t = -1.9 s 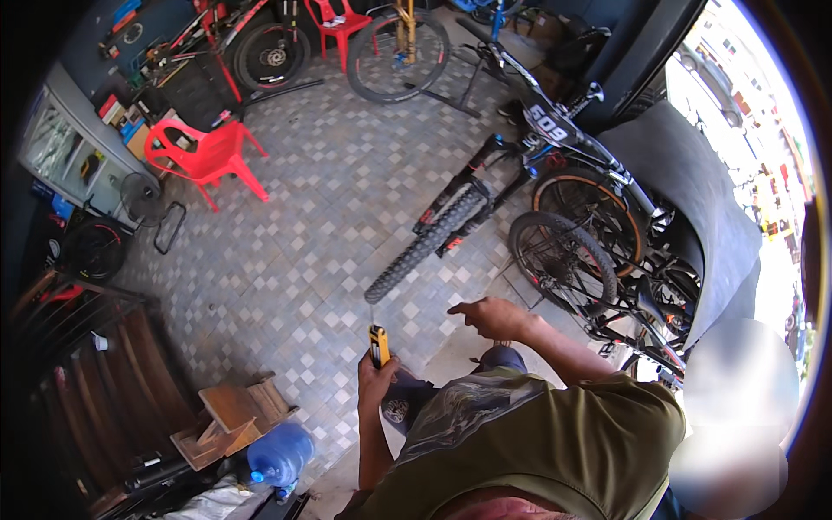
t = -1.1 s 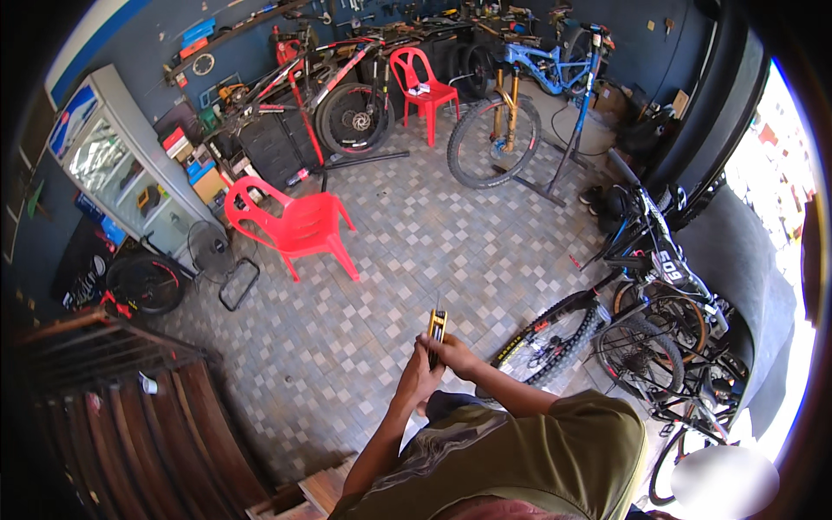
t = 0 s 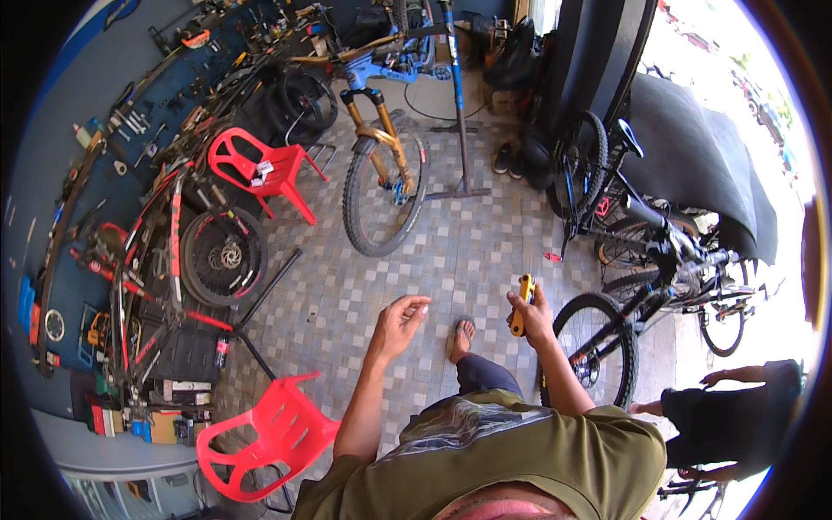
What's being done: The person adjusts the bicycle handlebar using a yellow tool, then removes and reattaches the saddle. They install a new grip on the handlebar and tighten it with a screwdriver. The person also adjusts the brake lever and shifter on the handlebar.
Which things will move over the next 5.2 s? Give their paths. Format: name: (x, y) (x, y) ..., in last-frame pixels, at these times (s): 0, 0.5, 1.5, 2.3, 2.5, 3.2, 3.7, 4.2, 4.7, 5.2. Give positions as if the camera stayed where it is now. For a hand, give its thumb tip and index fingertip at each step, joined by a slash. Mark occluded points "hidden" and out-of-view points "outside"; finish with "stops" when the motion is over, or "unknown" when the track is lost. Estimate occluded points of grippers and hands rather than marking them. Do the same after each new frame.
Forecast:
yellow folding hex key tool: (521, 304) (533, 129) (427, 31) (405, 38) (410, 38) (399, 40) (392, 36) (409, 30) (391, 37) (403, 35)
blue mountain bike with gold handlebar: (383, 65) (383, 65) (383, 65) (370, 60) (371, 59) (395, 64) stops
left hand: (427, 309)/(428, 301) (460, 124)/(461, 119) (432, 32)/(404, 45) (430, 49)/(418, 45) (429, 50)/(418, 47) (429, 50)/(421, 44) (427, 50)/(419, 46) (423, 53)/(415, 50) stops
right hand: (511, 291)/(518, 281) (531, 111)/(534, 102) (431, 31)/(416, 39) (409, 37)/(394, 44) (407, 37)/(397, 50) (405, 42)/(398, 54) (397, 39)/(397, 43) (414, 33)/(413, 44) (396, 33)/(388, 41) (413, 36)/(403, 43)

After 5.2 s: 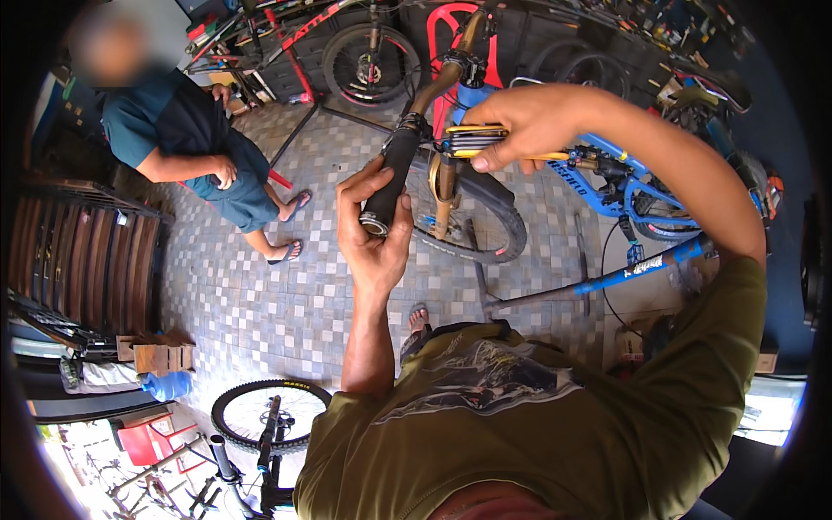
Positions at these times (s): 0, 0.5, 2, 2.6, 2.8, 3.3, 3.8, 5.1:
yellow folding hex key tool: (487, 142) (465, 133) (481, 214) (473, 207) (463, 209) (463, 216) (458, 222) (520, 235)
blue mountain bike with gold handlebar: (578, 172) (601, 143) (533, 120) (553, 122) (552, 119) (556, 125) (559, 127) (564, 137)
left hand: (401, 196)/(383, 175) (401, 198)/(382, 178) (408, 196)/(390, 176) (404, 196)/(388, 175) (404, 196)/(386, 175) (402, 196)/(383, 175) (412, 199)/(386, 176) (479, 258)/(465, 226)
right hand: (478, 162)/(478, 151) (488, 153)/(468, 130) (495, 232)/(462, 206) (473, 234)/(456, 211) (476, 242)/(460, 219) (465, 245)/(470, 235) (486, 245)/(488, 214) (544, 236)/(521, 197)

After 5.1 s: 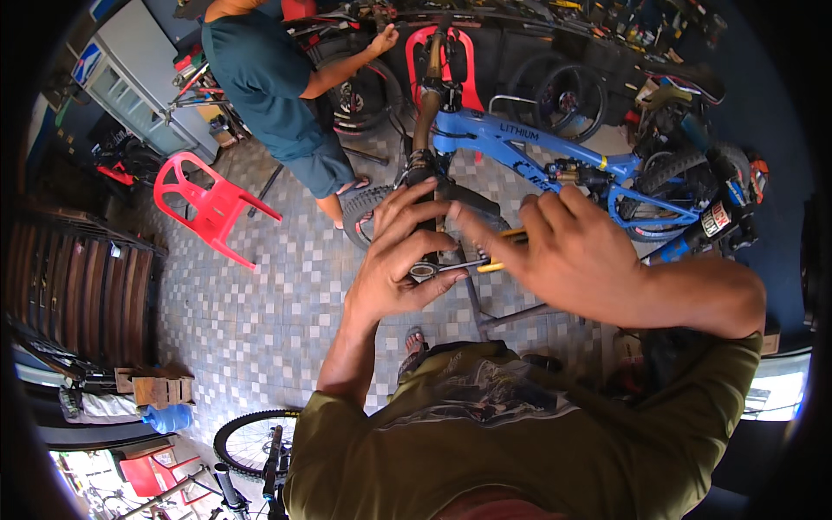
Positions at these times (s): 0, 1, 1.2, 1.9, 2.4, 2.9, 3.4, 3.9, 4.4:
yellow folding hex key tool: (501, 253) (543, 262) (599, 215) (447, 104) (457, 107) (471, 124) (466, 175) (461, 171) (469, 184)
blue mountain bike with gold handlebar: (539, 153) (535, 149) (532, 145) (535, 143) (530, 154) (499, 143) (460, 131) (472, 124) (522, 137)
left hand: (464, 278)/(448, 249) (478, 276)/(453, 264) (482, 282)/(453, 267) (479, 244)/(459, 252) (512, 264)/(481, 246) (470, 312)/(483, 285) (283, 253)/(281, 246) (291, 198)/(299, 181) (360, 86)/(368, 76)
right hand: (524, 252)/(499, 217) (582, 262)/(567, 243) (575, 213)/(563, 184) (419, 123)/(417, 125) (429, 119)/(425, 121) (448, 125)/(441, 128) (507, 137)/(486, 138) (517, 155)/(488, 149) (502, 207)/(478, 183)

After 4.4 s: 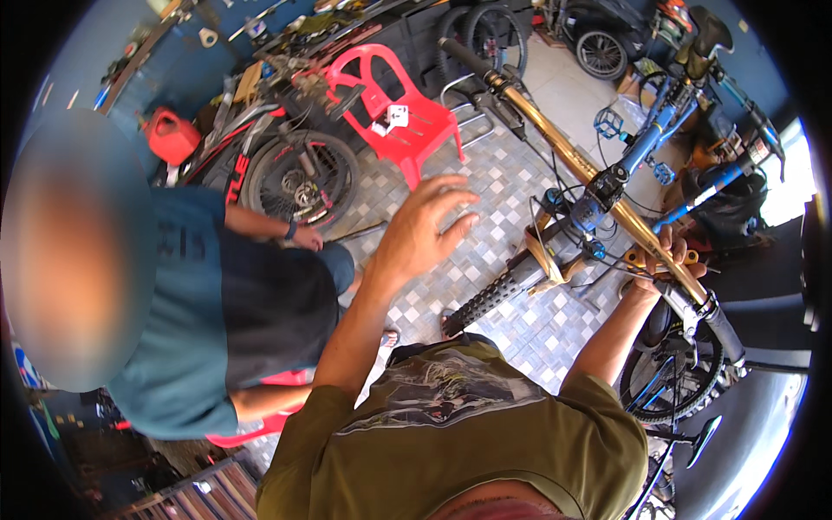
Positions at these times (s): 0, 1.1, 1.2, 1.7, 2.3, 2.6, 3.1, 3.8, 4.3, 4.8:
yellow folding hex key tool: (657, 259) (511, 358) (482, 350) (466, 286) (440, 192) (447, 115) (434, 114) hidden hidden hidden
blue mountain bike with gold handlebar: (630, 162) (602, 105) (612, 91) (645, 109) (629, 82) (610, 72) (624, 136) (629, 205) (629, 205) (622, 183)
left hand: (470, 215)/(470, 194) (528, 52)/(525, 57) (540, 49)/(535, 52) (588, 64)/(601, 68) (536, 29)/(537, 35) (484, 42)/(480, 42) (463, 54)/(465, 59) (472, 20)/(473, 13) (683, 27)/(688, 34) (720, 64)/(728, 70)
right hand: (702, 271)/(677, 261) (540, 352)/(531, 354) (492, 336)/(489, 341) (491, 326)/(487, 331) (451, 192)/(444, 200) (456, 116)/(451, 124) (442, 108)/(429, 118) (452, 130)/(441, 148) (674, 58)/(697, 84) (700, 48)/(699, 53)

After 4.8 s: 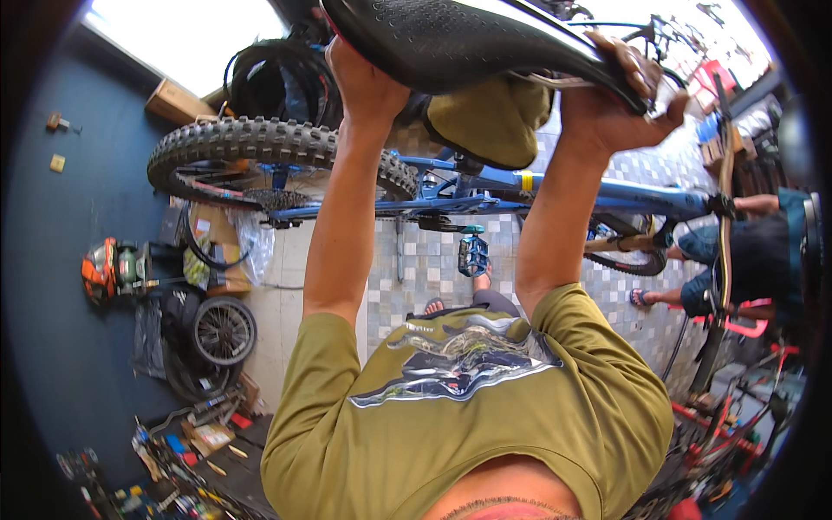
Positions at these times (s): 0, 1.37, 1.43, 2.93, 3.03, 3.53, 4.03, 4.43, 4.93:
blue mountain bike with gold handlebar: (520, 192) (444, 205) (442, 203) (484, 213) (481, 213) (465, 207) (436, 259) (484, 291) (476, 295)
left hand: (404, 32)/(396, 16) (324, 34)/(351, 22) (324, 35)/(351, 22) (567, 120)/(528, 79) (566, 132)/(536, 84) (324, 162)/(288, 88) (250, 234)/(259, 207) (282, 272)/(286, 266) (276, 274)/(280, 264)
right hand: (689, 104)/(645, 94) (682, 111)/(651, 112) (682, 116)/(651, 114) (708, 123)/(681, 122) (707, 126)/(679, 126) (601, 93)/(580, 100) (422, 191)/(400, 216) (393, 247)/(379, 267) (396, 345)/(406, 352)

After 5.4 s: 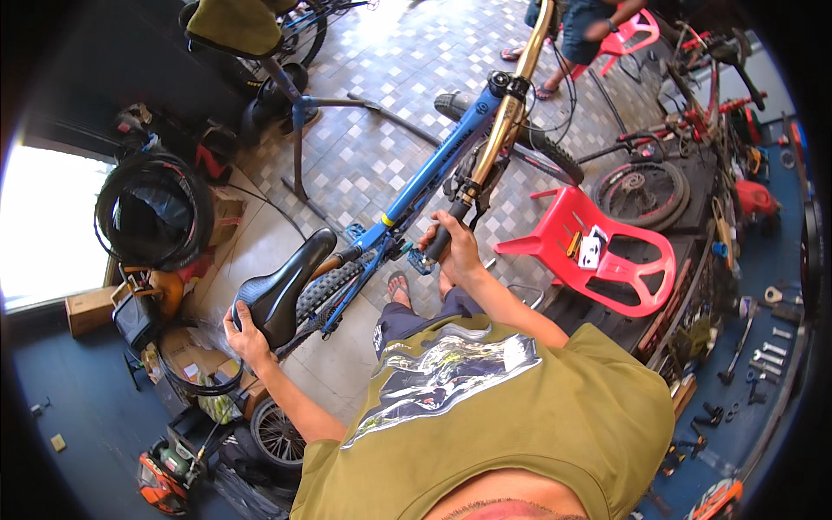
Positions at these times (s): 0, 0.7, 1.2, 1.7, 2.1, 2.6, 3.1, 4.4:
blue mountain bike with gold handlebar: (416, 195) (407, 219) (428, 203) (459, 217) (463, 207) (441, 165) (452, 140) (559, 188)
left hand: (239, 301)/(241, 306) (256, 329)/(259, 326) (260, 316)/(232, 317) (576, 169)/(581, 122) (582, 185)/(576, 142) (560, 156)/(559, 117) (540, 130)/(545, 97) (563, 177)/(570, 156)
right hand: (440, 216)/(435, 218) (589, 201)/(596, 203) (612, 174)/(612, 168) (605, 187)/(610, 177) (610, 208)/(615, 207) (596, 187)/(599, 178) (631, 196)/(635, 185) (630, 283)/(602, 260)

